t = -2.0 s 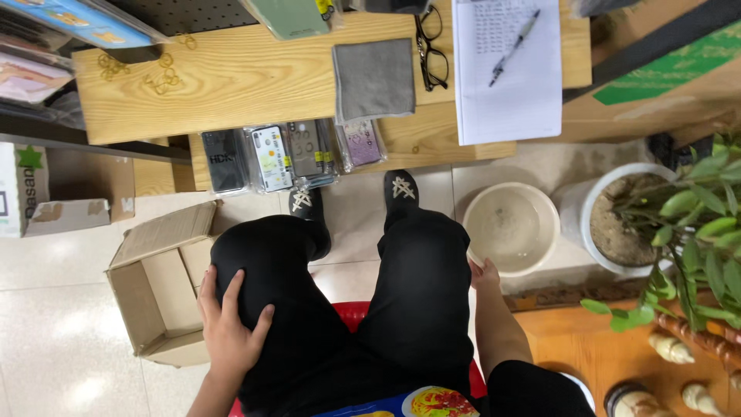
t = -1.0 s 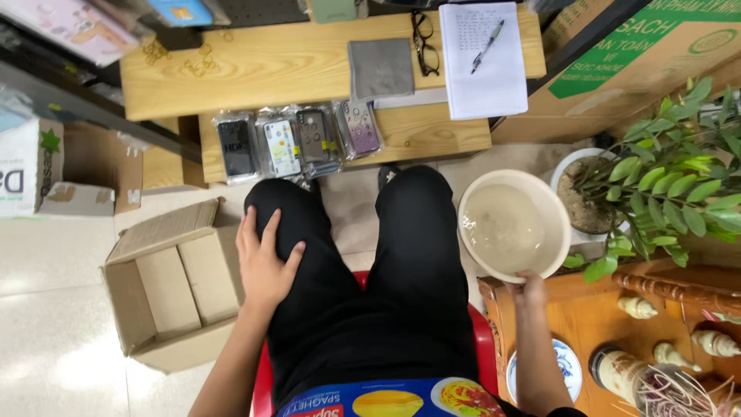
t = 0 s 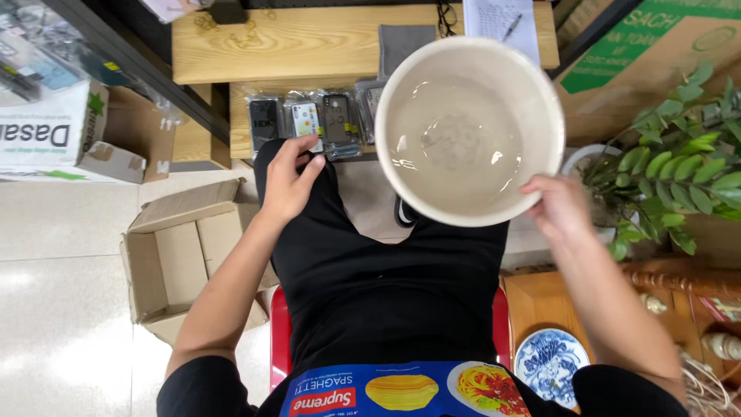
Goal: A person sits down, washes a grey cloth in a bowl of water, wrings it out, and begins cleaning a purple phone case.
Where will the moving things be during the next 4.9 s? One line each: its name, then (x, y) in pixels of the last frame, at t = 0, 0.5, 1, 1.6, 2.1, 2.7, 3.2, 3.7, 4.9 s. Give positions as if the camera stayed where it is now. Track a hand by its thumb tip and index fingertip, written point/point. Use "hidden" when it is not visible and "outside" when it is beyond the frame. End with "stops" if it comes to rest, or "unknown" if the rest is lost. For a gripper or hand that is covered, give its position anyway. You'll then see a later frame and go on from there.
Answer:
cream plastic bowl: (469, 131) (388, 170) (383, 183) stops
grey cloth: (406, 44) (406, 44) (406, 44) (408, 50) (433, 37) (379, 190) (373, 191) (390, 188) (385, 191)
left hand: (322, 161)/(316, 141) (349, 133)/(343, 124) (343, 143)/(345, 134) (351, 151)/(346, 138) (356, 150)/(349, 139) (343, 145)/(349, 133) (348, 158)/(345, 130) (374, 198)/(365, 191) (379, 179)/(379, 183)
right hand: (515, 187)/(528, 180) (429, 218)/(433, 213) (433, 240)/(433, 247) (391, 90)/(390, 72) outside (385, 173)/(385, 175) (375, 204)/(378, 189) (388, 210)/(388, 201) (391, 179)/(390, 179)

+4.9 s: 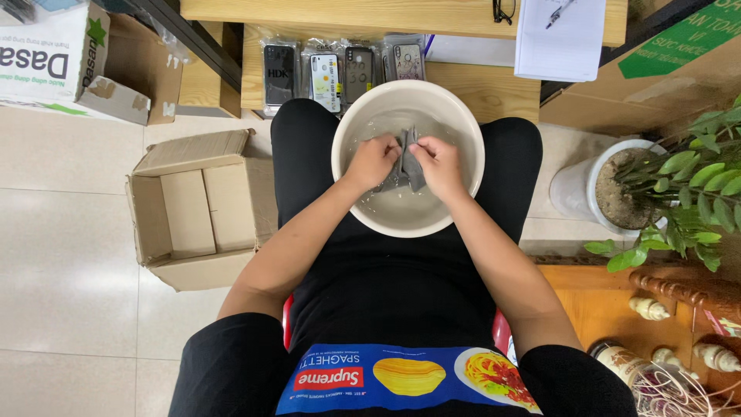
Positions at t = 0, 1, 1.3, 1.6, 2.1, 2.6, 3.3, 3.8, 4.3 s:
grey cloth: (404, 164) (402, 165) (402, 168) (406, 165) (401, 163) (400, 163) (403, 171) (402, 146) (401, 157)
left hand: (400, 152)/(399, 156) (389, 174)/(373, 153) (394, 155)/(382, 153) (413, 137)/(409, 145) (401, 126)/(407, 138) (389, 149)/(382, 150) (407, 139)/(413, 157) (402, 124)/(409, 137) (383, 135)/(380, 146)
right hand: (413, 153)/(412, 152) (416, 154)/(420, 152) (414, 164)/(419, 161) (418, 130)/(415, 145) (410, 135)/(402, 151) (412, 148)/(425, 155) (409, 128)/(404, 142) (407, 131)/(402, 145) (417, 153)/(426, 152)

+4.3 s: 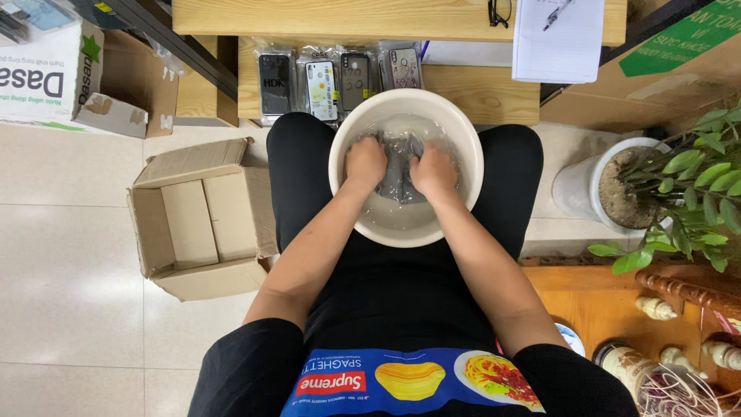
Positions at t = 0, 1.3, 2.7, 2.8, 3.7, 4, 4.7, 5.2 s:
grey cloth: (398, 169) (400, 166) (403, 167) (403, 167) (404, 172) (403, 163) (404, 172) (425, 145)
left hand: (379, 146)/(376, 157) (398, 141)/(407, 158) (394, 143)/(399, 156) (398, 143)/(406, 159) (401, 140)/(413, 157) (398, 149)/(387, 152) (390, 169)/(377, 165) (395, 166)/(384, 167)
right hand: (414, 163)/(423, 162) (404, 137)/(401, 154) (416, 137)/(410, 149) (411, 138)/(409, 153) (409, 136)/(400, 152) (406, 146)/(422, 155) (419, 145)/(427, 154) (438, 125)/(450, 137)

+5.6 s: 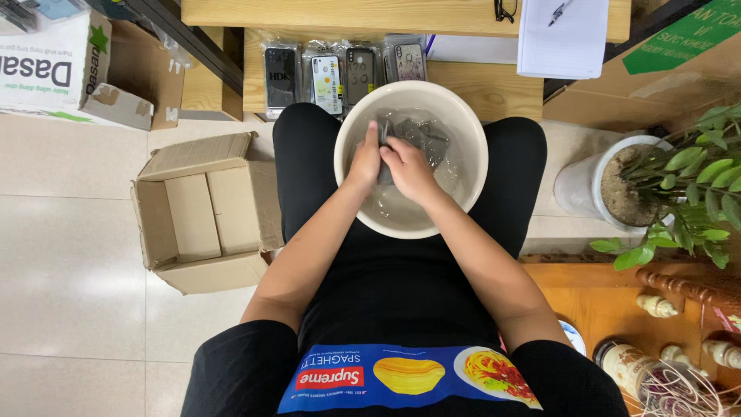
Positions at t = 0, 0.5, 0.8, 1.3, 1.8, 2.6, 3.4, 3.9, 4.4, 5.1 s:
grey cloth: (408, 145) (401, 151) (401, 140) (408, 149) (405, 160) (403, 161) (400, 160) (402, 159) (407, 153) (400, 152)
left hand: (375, 125)/(382, 146) (387, 146)/(375, 139) (374, 138)/(372, 122) (393, 164)/(373, 151) (386, 154)/(374, 153) (396, 144)/(389, 147) (398, 134)/(407, 149) (400, 136)/(409, 153) (386, 151)/(376, 147) (391, 125)/(404, 141)
right hand: (383, 153)/(382, 147) (406, 158)/(397, 148) (406, 162)/(405, 149) (424, 166)/(433, 147) (422, 164)/(441, 157) (404, 160)/(410, 160) (412, 137)/(405, 151) (410, 135)/(407, 150) (427, 162)/(440, 149) (407, 140)/(401, 155)

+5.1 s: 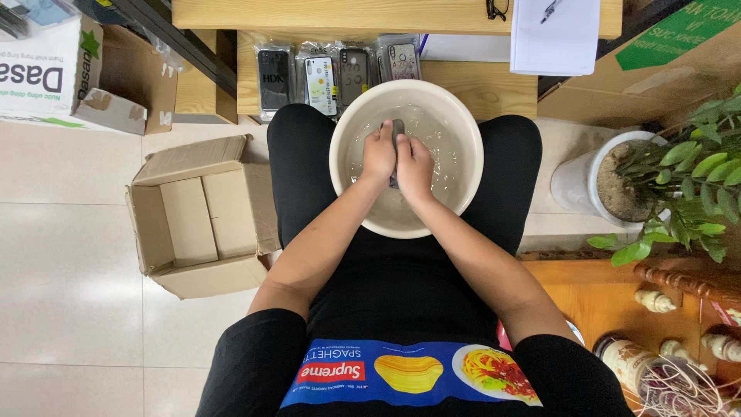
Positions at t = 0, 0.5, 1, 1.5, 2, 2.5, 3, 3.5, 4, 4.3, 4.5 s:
grey cloth: (396, 151) (409, 161) (414, 152) (400, 151) (403, 157) (397, 152) (398, 159) (401, 154) (406, 157) (408, 158) (416, 154)
left hand: (387, 123)/(400, 139) (408, 143)/(418, 159) (409, 139)/(414, 159) (392, 150)/(377, 147) (401, 135)/(410, 150) (399, 132)/(405, 143) (393, 125)/(401, 141) (386, 166)/(382, 124) (382, 169)/(387, 138) (388, 163)/(385, 153) (397, 164)/(387, 160)
right hand: (403, 138)/(398, 154) (416, 121)/(413, 137) (425, 118)/(426, 137) (415, 161)/(432, 150) (410, 125)/(408, 140) (409, 130)/(403, 146) (401, 148)/(407, 165) (417, 168)/(422, 159) (428, 148)/(442, 158) (435, 147)/(439, 154) (438, 145)/(445, 151)

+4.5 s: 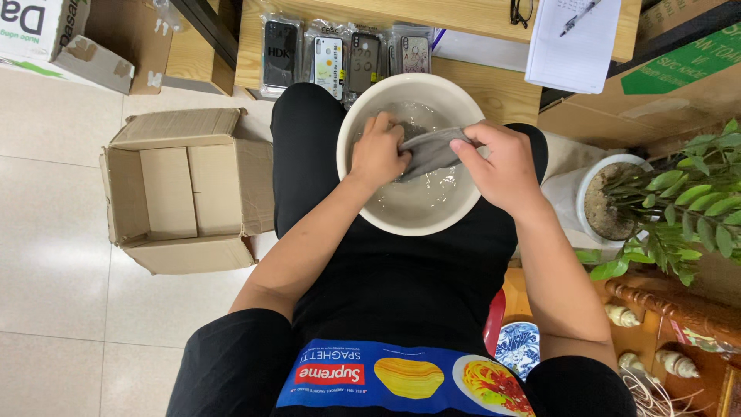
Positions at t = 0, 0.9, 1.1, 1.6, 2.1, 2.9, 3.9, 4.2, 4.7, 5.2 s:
grey cloth: (430, 152) (410, 162) (409, 162) (430, 153) (455, 132) (440, 129) (426, 145) (418, 140) (420, 139) (426, 160)
left hand: (406, 160)/(396, 154) (398, 176)/(398, 155) (387, 170)/(393, 155) (424, 166)/(441, 127) (443, 156)/(437, 150) (434, 122)/(469, 106) (418, 187)/(424, 128) (423, 160)/(416, 144) (423, 118)/(418, 123) (401, 192)/(434, 145)
right hand: (458, 146)/(464, 153) (414, 173)/(417, 161) (417, 169)/(416, 157) (451, 136)/(447, 129) (490, 111)/(497, 116) (407, 167)/(445, 111) (444, 140)/(437, 131) (438, 144)/(430, 128) (396, 163)/(406, 138) (411, 182)/(409, 165)

